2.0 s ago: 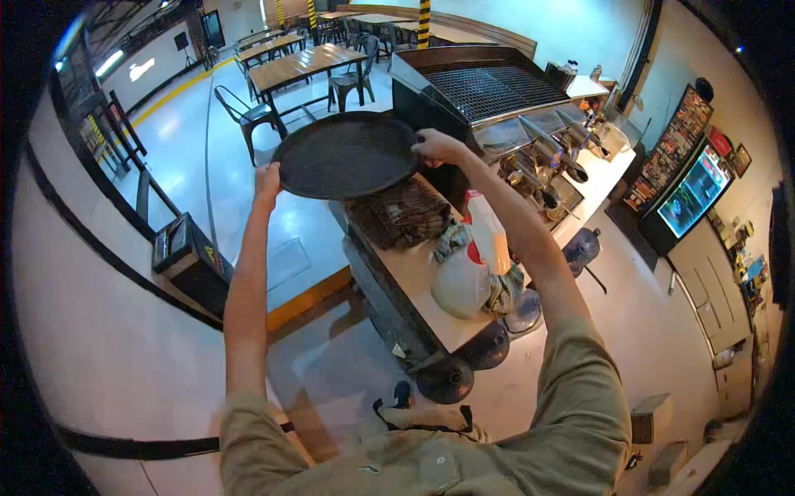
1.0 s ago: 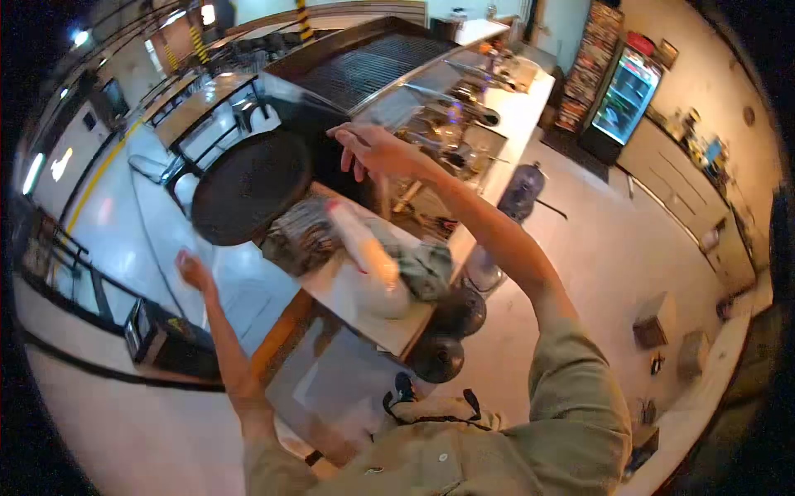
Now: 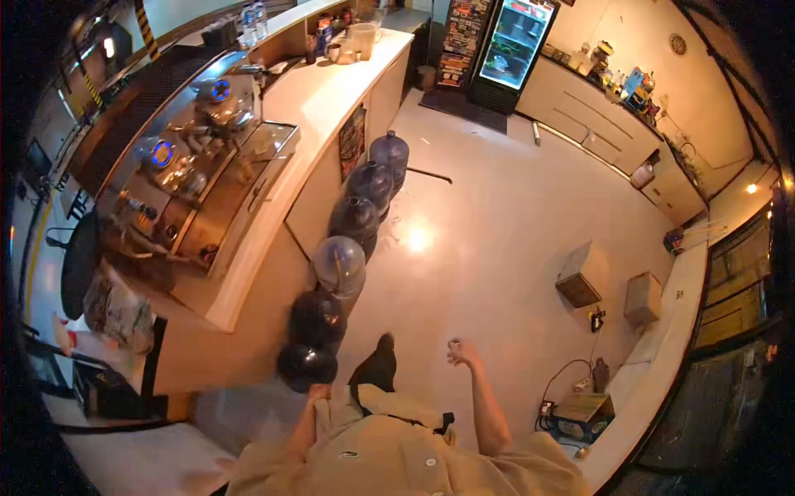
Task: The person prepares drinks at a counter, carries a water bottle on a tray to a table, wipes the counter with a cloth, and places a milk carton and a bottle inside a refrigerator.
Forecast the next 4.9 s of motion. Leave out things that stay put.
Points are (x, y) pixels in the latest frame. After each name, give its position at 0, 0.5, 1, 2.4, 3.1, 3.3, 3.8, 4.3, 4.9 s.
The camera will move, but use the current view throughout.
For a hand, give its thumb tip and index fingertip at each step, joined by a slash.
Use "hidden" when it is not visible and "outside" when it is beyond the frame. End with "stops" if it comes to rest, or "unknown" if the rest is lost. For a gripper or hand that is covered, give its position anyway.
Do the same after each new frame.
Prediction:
clear drinking glass: hidden hidden hidden (352, 44) (362, 45) (372, 46) stops
left hand: (329, 382)/(330, 382) (379, 258)/(380, 262) (404, 187)/(407, 189) (372, 43)/(369, 50) (372, 40)/(376, 44) (374, 38)/(379, 42) (379, 18)/(377, 21) (370, 26)/(369, 27) (381, 27)/(380, 28)
right hand: (446, 343)/(447, 342) (492, 283)/(490, 289) (506, 194)/(505, 200) (372, 29)/(365, 27) (379, 28)/(377, 28) (388, 30)/(385, 29) (383, 15)/(382, 16) (357, 29)/(356, 30) (352, 20)/(353, 23)

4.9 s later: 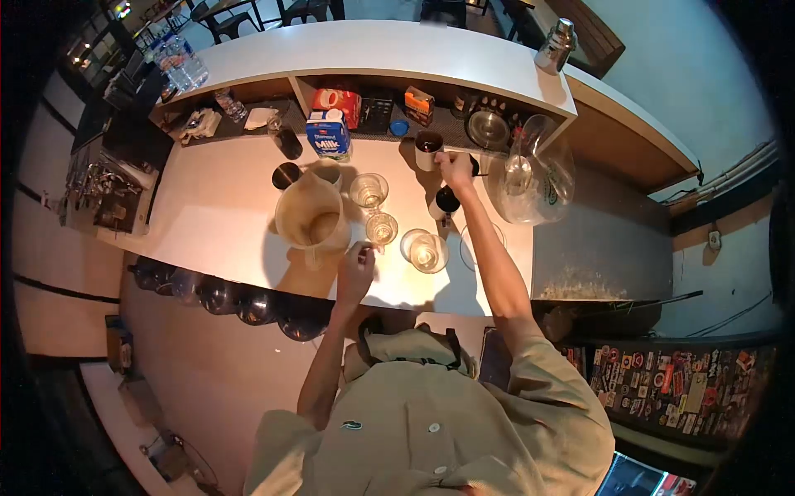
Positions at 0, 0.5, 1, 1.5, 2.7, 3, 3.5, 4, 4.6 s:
steel pitcher of red syrup: (427, 150) (441, 168) (440, 192) (460, 208) (499, 217) (495, 219) (495, 223) stops
small steel jigger: hidden hidden hidden (353, 314) (456, 225) (456, 227) (455, 229) (457, 230) (451, 230)
left hand: (374, 251)/(374, 247) (289, 259)/(282, 251) (304, 239)/(300, 232) (365, 322)/(355, 307) (461, 246)/(451, 222) (459, 247)/(449, 224) stops
right hand: (438, 153)/(440, 162) (469, 173)/(463, 186) (466, 197)/(457, 207) (492, 211)/(482, 223) (518, 201)/(529, 218) (512, 202)/(525, 218) (509, 205)/(521, 215) (509, 205)/(524, 216) (518, 205)/(523, 223)

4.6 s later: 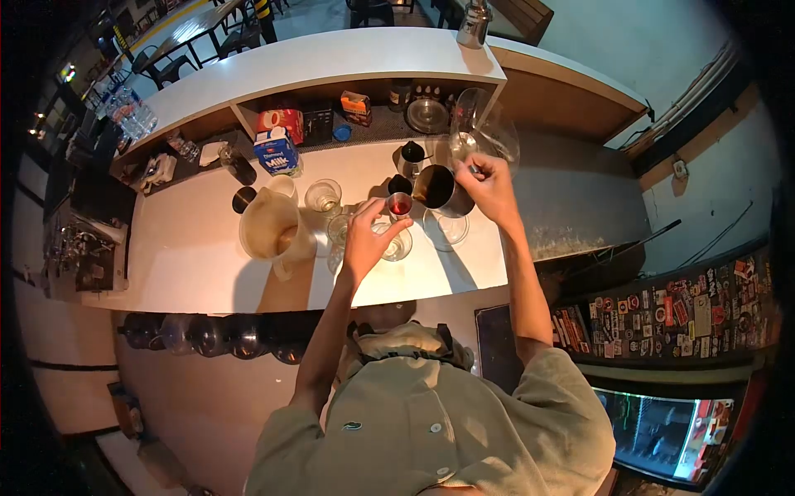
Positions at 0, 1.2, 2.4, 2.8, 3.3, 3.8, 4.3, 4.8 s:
steel pitcher of red syrup: (441, 190) (459, 206) (429, 207) (432, 205) (445, 202) (447, 203) (419, 175) (356, 154)
small steel jigger: (399, 206) (385, 231) (401, 224) (397, 221) (380, 229) (383, 228) (361, 238) (338, 265)
left hand: (409, 222)/(398, 205) (374, 233)/(382, 219) (409, 237)/(399, 222) (405, 234)/(394, 221) (376, 238)/(377, 223) (371, 228)/(379, 216) (370, 249)/(358, 238) (349, 274)/(338, 262)
right hand: (454, 165)/(465, 180) (474, 184)/(484, 202) (433, 190)/(446, 194) (442, 184)/(453, 196) (461, 181)/(467, 200) (463, 181)/(469, 201) (450, 162)/(442, 179) (367, 152)/(364, 159)

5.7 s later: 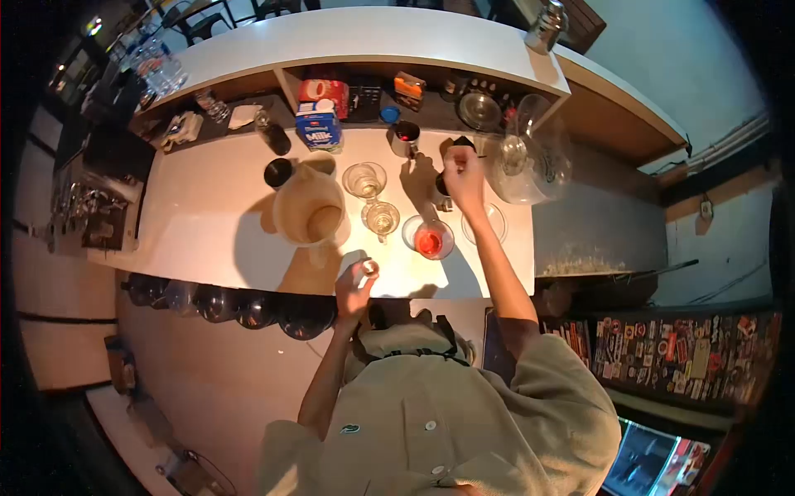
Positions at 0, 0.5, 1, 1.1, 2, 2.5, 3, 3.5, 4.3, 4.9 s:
small steel jigger: (368, 269) (359, 254) stops
metal ice scoop: (513, 154) (513, 154) (513, 154) (518, 155) (519, 145) (503, 161) (511, 170) (538, 142) (465, 216) (464, 217)
left hand: (377, 276)/(369, 262) (370, 260)/(354, 246) (482, 250)/(482, 242) (522, 217)/(513, 205) (547, 194)/(513, 178) (548, 194)/(515, 179) (546, 194)/(516, 177) (545, 221)/(521, 196) (441, 264)/(420, 230) (438, 264)/(418, 229)
right hand: (450, 157)/(451, 152) (551, 184)/(553, 180) (541, 148)/(541, 145) (530, 148)/(532, 146) (528, 132)/(524, 127) (513, 153)/(511, 149) (523, 158)/(521, 158) (558, 129)/(553, 127) (487, 210)/(483, 207) (483, 215)/(486, 210)

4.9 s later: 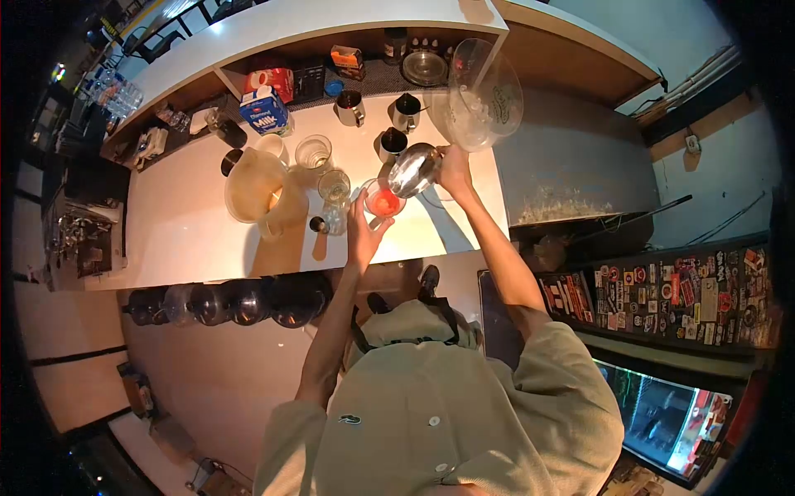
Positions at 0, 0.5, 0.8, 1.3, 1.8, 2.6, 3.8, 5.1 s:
metal ice scoop: (414, 170) (478, 97) (481, 80) (460, 113) (462, 112) (479, 105) (416, 163) (463, 111)
left hand: (391, 220)/(364, 188) (426, 186)/(399, 158) (484, 150)/(460, 128) (496, 141)/(467, 121) (501, 141)/(470, 121) (399, 207)/(370, 176) (391, 218)/(364, 188) (381, 207)/(364, 198)
right hand: (431, 163)/(434, 159) (515, 89)/(508, 84) (494, 72)/(494, 68) (463, 96)/(462, 89) (471, 101)/(470, 95) (503, 87)/(498, 81) (439, 152)/(438, 143) (469, 90)/(471, 87)

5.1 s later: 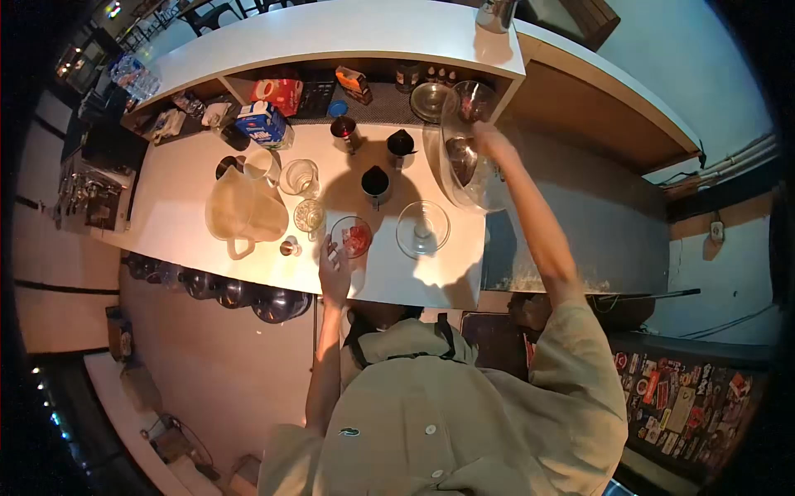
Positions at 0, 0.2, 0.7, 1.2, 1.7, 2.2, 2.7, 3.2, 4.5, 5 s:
small steel jigger: (289, 247) (289, 247) (289, 247) (289, 247) (289, 247) (293, 262) (307, 251) (327, 236) (348, 234) (351, 234)
clear plastic ice bucket: (476, 159) (476, 159) (473, 154) (457, 151) stops
large translucent plastic jug: (245, 210) (245, 210) (245, 210) (245, 210) (245, 210) (228, 203) (259, 244) (404, 253) (396, 247) (392, 247)
left hand: (342, 251)/(330, 236) (338, 253)/(329, 240) (343, 250)/(333, 239) (294, 265)/(290, 256) (272, 267)/(270, 256) (284, 271)/(280, 258) (288, 274)/(282, 257) (321, 257)/(310, 233) (338, 253)/(332, 226) (341, 253)/(336, 227)
right hand: (470, 137)/(475, 134) (522, 142)/(537, 127) (505, 167)/(518, 151) (412, 207)/(425, 188) (217, 262)/(231, 245) (214, 234)/(225, 253) (255, 266)/(269, 269) (426, 269)/(438, 264) (366, 241)/(396, 230) (354, 240)/(386, 231)

